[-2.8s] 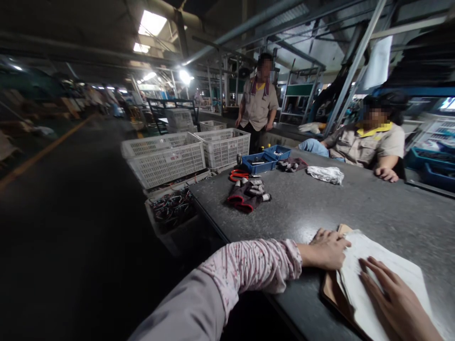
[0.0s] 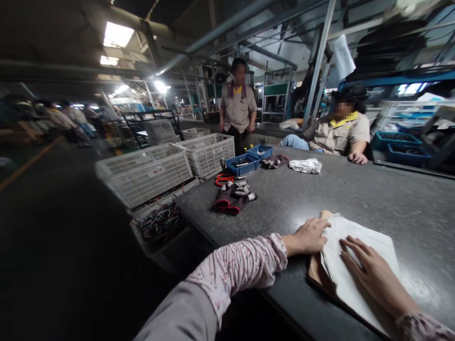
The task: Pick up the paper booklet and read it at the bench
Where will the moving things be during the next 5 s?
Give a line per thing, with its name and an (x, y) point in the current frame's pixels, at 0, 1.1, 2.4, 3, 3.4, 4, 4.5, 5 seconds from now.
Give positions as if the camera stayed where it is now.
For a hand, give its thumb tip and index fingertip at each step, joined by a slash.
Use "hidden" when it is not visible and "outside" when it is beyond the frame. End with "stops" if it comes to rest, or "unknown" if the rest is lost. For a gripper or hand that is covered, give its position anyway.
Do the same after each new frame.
left hand: (325, 240)/(331, 227) (332, 249)/(333, 224) stops
right hand: (342, 253)/(338, 241) (344, 253)/(340, 241) (344, 253)/(340, 240) (346, 251)/(344, 244) (345, 252)/(344, 250) (346, 250)/(346, 252) (345, 251)/(343, 248) (344, 251)/(342, 248)

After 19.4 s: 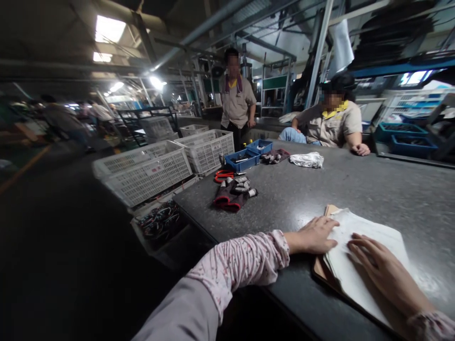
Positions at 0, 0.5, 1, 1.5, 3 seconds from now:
right hand: (352, 250)/(347, 246) (352, 249)/(346, 246) (353, 245)/(348, 243) (372, 245)/(360, 240) (359, 244)/(353, 240)

